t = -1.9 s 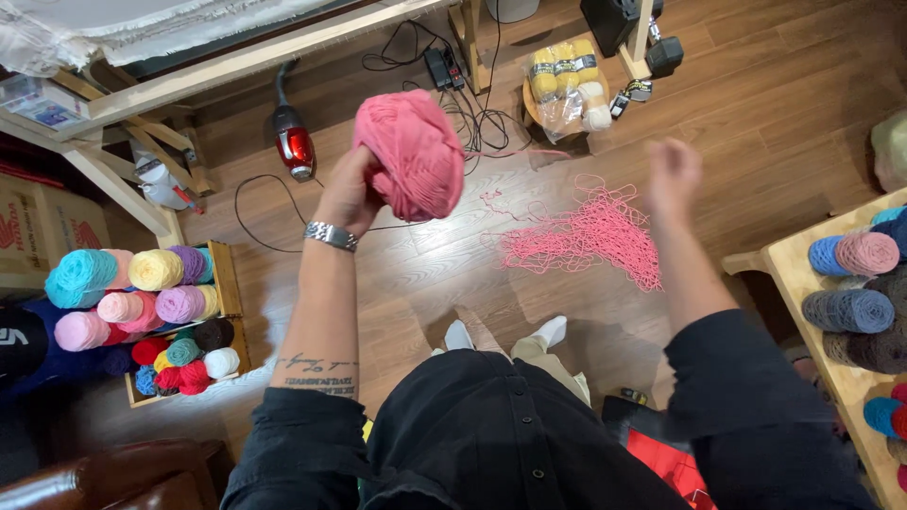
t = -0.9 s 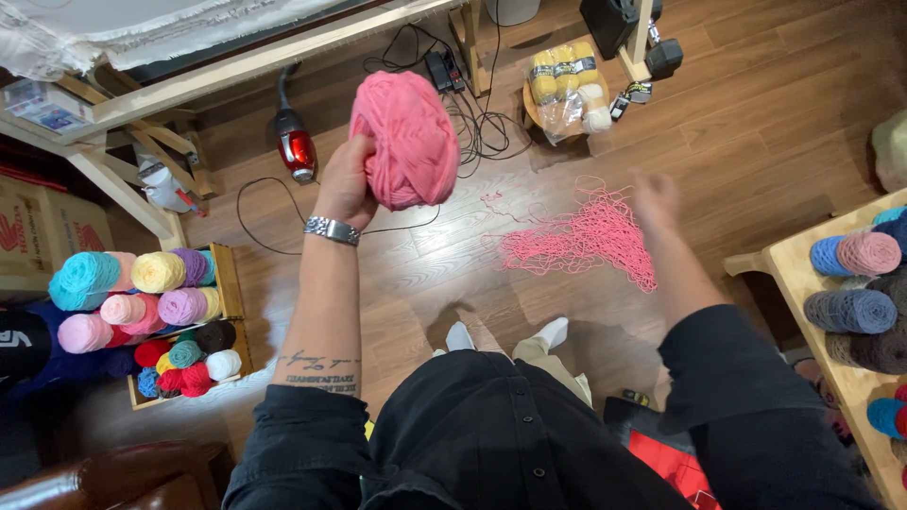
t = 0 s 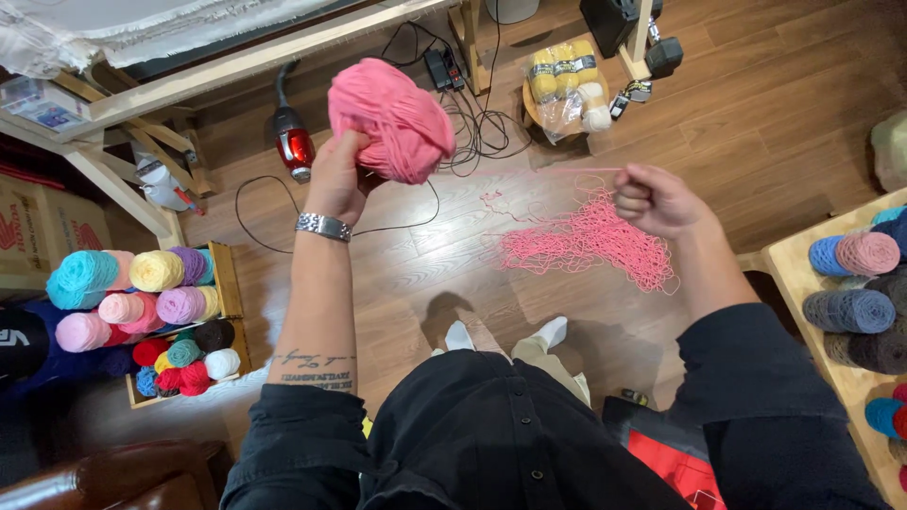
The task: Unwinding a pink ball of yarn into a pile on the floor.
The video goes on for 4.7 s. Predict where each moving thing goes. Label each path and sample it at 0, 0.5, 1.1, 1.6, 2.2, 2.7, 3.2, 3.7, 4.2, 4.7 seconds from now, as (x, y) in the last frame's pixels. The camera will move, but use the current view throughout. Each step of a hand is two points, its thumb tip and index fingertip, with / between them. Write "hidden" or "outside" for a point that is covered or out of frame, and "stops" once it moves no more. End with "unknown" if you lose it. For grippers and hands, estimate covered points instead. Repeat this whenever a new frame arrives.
pink ball of yarn: (391, 120) (367, 134) (470, 180) (360, 174) (355, 166) (369, 165) (409, 173) (421, 191) (384, 216) (284, 190)
left hand: (374, 139)/(367, 139) (344, 148)/(330, 159) (440, 168)/(441, 170) (339, 169)/(347, 175) (325, 170)/(327, 169) (340, 175)/(339, 164) (368, 183)/(347, 174) (413, 195)/(413, 202) (370, 213)/(375, 223) (262, 195)/(278, 208)
right hand: (629, 168)/(625, 186) (762, 199)/(739, 200) (484, 185)/(483, 161) (655, 114)/(646, 125) (475, 194)/(478, 152) (409, 243)/(386, 167) (422, 189)/(415, 148) (470, 140)/(439, 159) (489, 145)/(502, 152) (620, 108)/(631, 115)

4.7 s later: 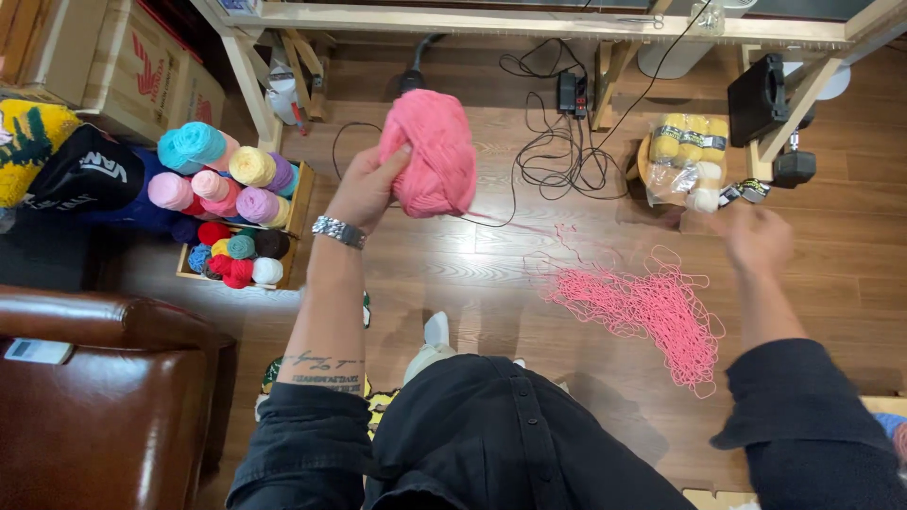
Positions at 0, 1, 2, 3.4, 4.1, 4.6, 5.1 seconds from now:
pink ball of yarn: (428, 153) (402, 118) (391, 120) (394, 130) (463, 124) (415, 126) (434, 134)
left hand: (409, 150)/(415, 166) (383, 117)/(386, 126) (367, 123)/(371, 133) (374, 130)/(378, 137) (438, 122)/(441, 134) (394, 127)/(397, 133) (413, 128)/(417, 136)
right hand: (738, 202)/(743, 212) (623, 196)/(629, 200) (667, 207)/(674, 226) (653, 186)/(648, 196) (415, 209)/(430, 168) (583, 164)/(568, 175) (505, 177)/(552, 132)

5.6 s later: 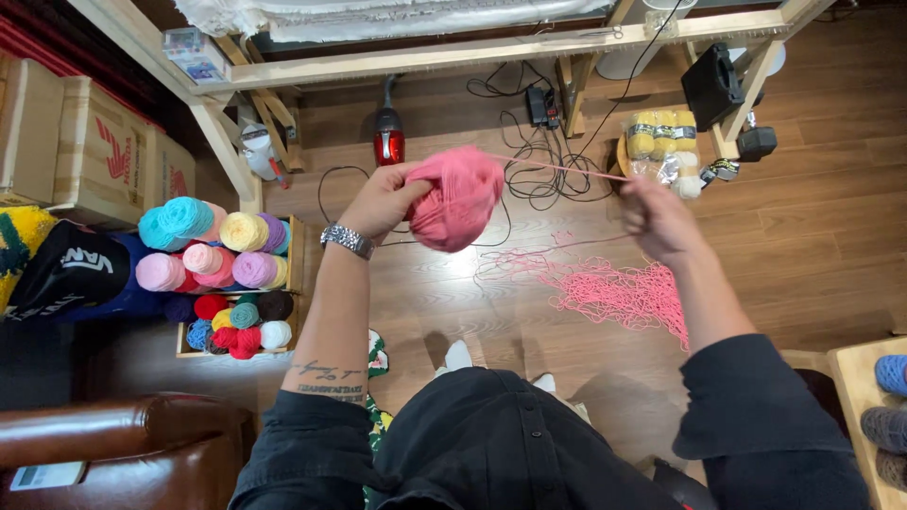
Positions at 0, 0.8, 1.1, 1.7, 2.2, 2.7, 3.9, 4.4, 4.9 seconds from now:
pink ball of yarn: (455, 198) (479, 195) (436, 176) (513, 184) (486, 185) (419, 146) (424, 151) (497, 186) (505, 178)
left hand: (432, 186)/(440, 178) (457, 183)/(468, 177) (413, 168)/(419, 163) (488, 170)/(495, 163) (462, 176)/(472, 162) (393, 148)/(389, 128) (403, 142)/(407, 116) (479, 165)/(491, 140) (475, 158)/(484, 134)
right hand: (633, 181)/(628, 189) (545, 189)/(526, 203) (671, 197)/(660, 202) (470, 247)/(475, 212) (536, 215)/(538, 231) (710, 221)/(693, 238) (713, 233)/(700, 242) (536, 189)/(530, 141) (493, 240)/(483, 235)

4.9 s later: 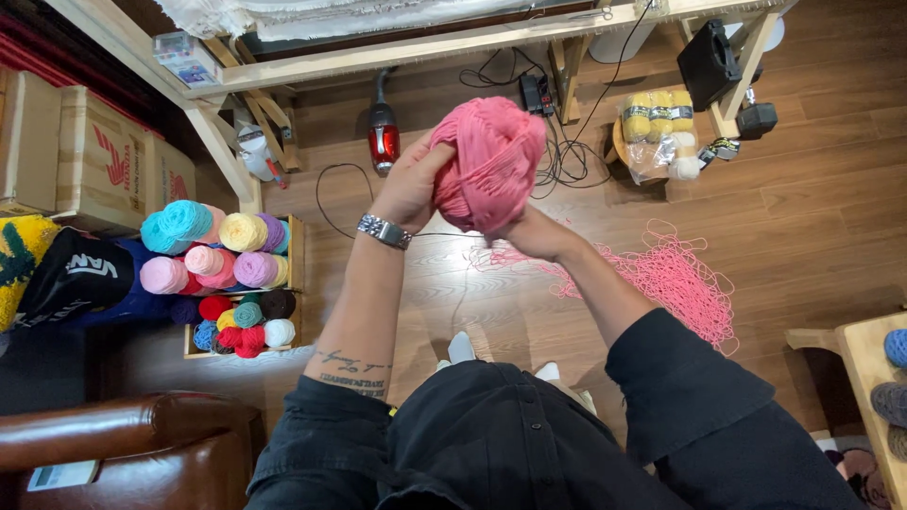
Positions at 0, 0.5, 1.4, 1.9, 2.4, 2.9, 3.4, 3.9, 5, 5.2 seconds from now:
pink ball of yarn: (488, 164) (376, 142) (438, 156) (414, 151) (481, 149) (488, 160) (395, 125) (471, 161) (445, 145) (477, 146)
left hand: (456, 145)/(465, 121) (352, 131)/(352, 112) (422, 137)/(427, 109) (396, 133)/(401, 108) (456, 126)/(464, 102) (454, 144)/(461, 124) (369, 126)/(363, 101) (443, 137)/(447, 112) (423, 122)/(431, 102) (450, 123)/(458, 101)
right hand: (479, 227)/(469, 223) (697, 197)/(694, 198) (574, 152)/(566, 175) (670, 200)/(670, 204) (469, 259)/(452, 218) (500, 217)/(496, 234) (696, 215)/(681, 217) (519, 201)/(538, 138) (568, 193)/(584, 174) (481, 228)/(490, 165)

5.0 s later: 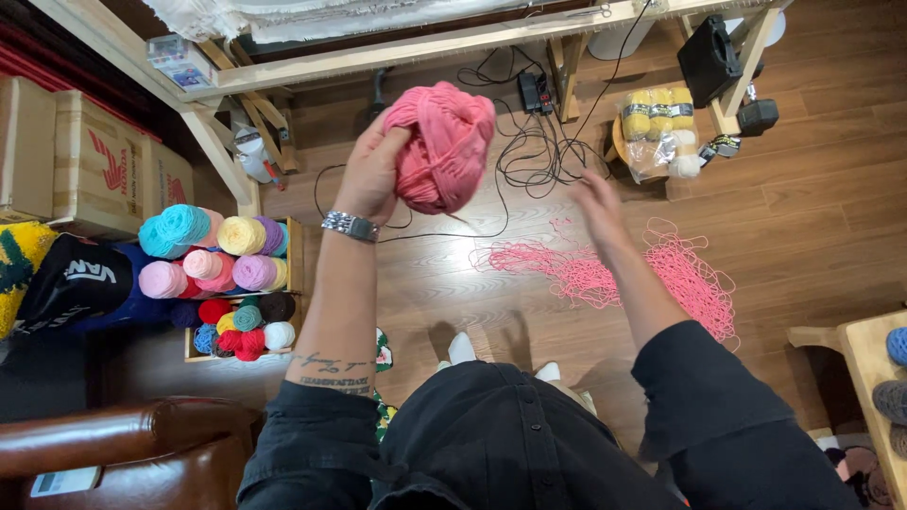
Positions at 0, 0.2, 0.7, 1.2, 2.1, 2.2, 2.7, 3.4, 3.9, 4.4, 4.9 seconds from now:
pink ball of yarn: (439, 147) (472, 148) (449, 144) (406, 129) (450, 163) (448, 161) (443, 157) (492, 178) (525, 168) (531, 176) (535, 171)
left hand: (416, 125)/(424, 104) (444, 126)/(452, 103) (424, 127)/(429, 101) (382, 113)/(387, 90) (431, 132)/(444, 113) (427, 130)/(440, 112) (419, 126)/(427, 107) (472, 152)/(484, 147) (496, 167)/(475, 148) (512, 189)/(510, 185) (506, 169)/(508, 161)
right hand: (566, 192)/(583, 173) (478, 231)/(487, 166) (552, 166)/(545, 167) (672, 265)/(689, 260) (620, 154)/(614, 173) (651, 156)/(644, 172) (628, 200)/(639, 196) (511, 168)/(502, 139) (555, 139)/(531, 127) (556, 143)/(523, 135) (561, 134)/(539, 126)

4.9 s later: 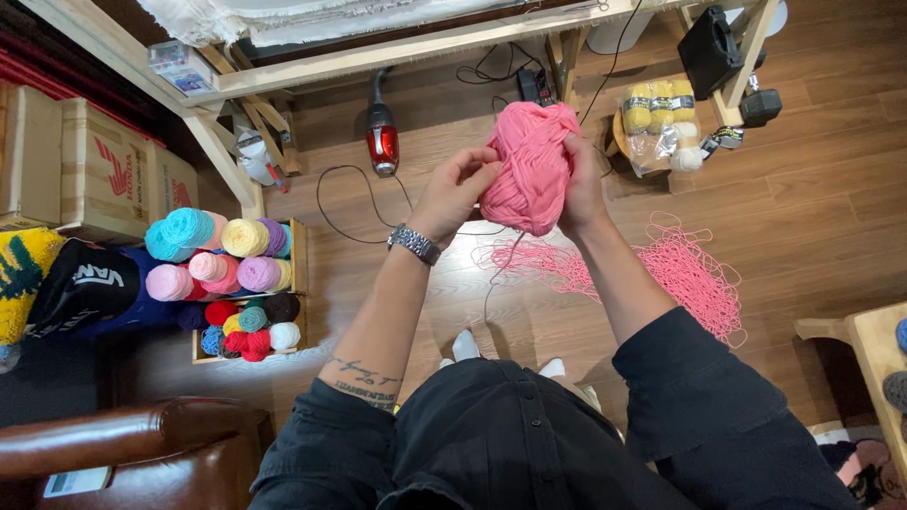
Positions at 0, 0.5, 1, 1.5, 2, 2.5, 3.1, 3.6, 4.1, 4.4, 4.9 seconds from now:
pink ball of yarn: (529, 167) (513, 179) (438, 147) (390, 135) (478, 168) (411, 160) (462, 141) (396, 131) (486, 159) (443, 152) (433, 151)
left hand: (500, 166)/(502, 158) (503, 177)/(502, 176) (427, 155)/(425, 157) (376, 145)/(368, 157) (457, 169)/(467, 165) (395, 161)/(382, 172) (444, 146)/(448, 145) (380, 135)/(381, 144) (461, 154)/(468, 152) (423, 155)/(428, 158) (416, 150)/(422, 155)
right hand: (553, 130)/(532, 123) (541, 147)/(510, 128) (604, 164)/(594, 178) (725, 227)/(713, 227) (520, 207)/(524, 210) (738, 232)/(731, 232) (516, 216)/(520, 226) (739, 239)/(721, 233) (505, 201)/(510, 152) (616, 153)/(620, 177) (685, 215)/(680, 219)

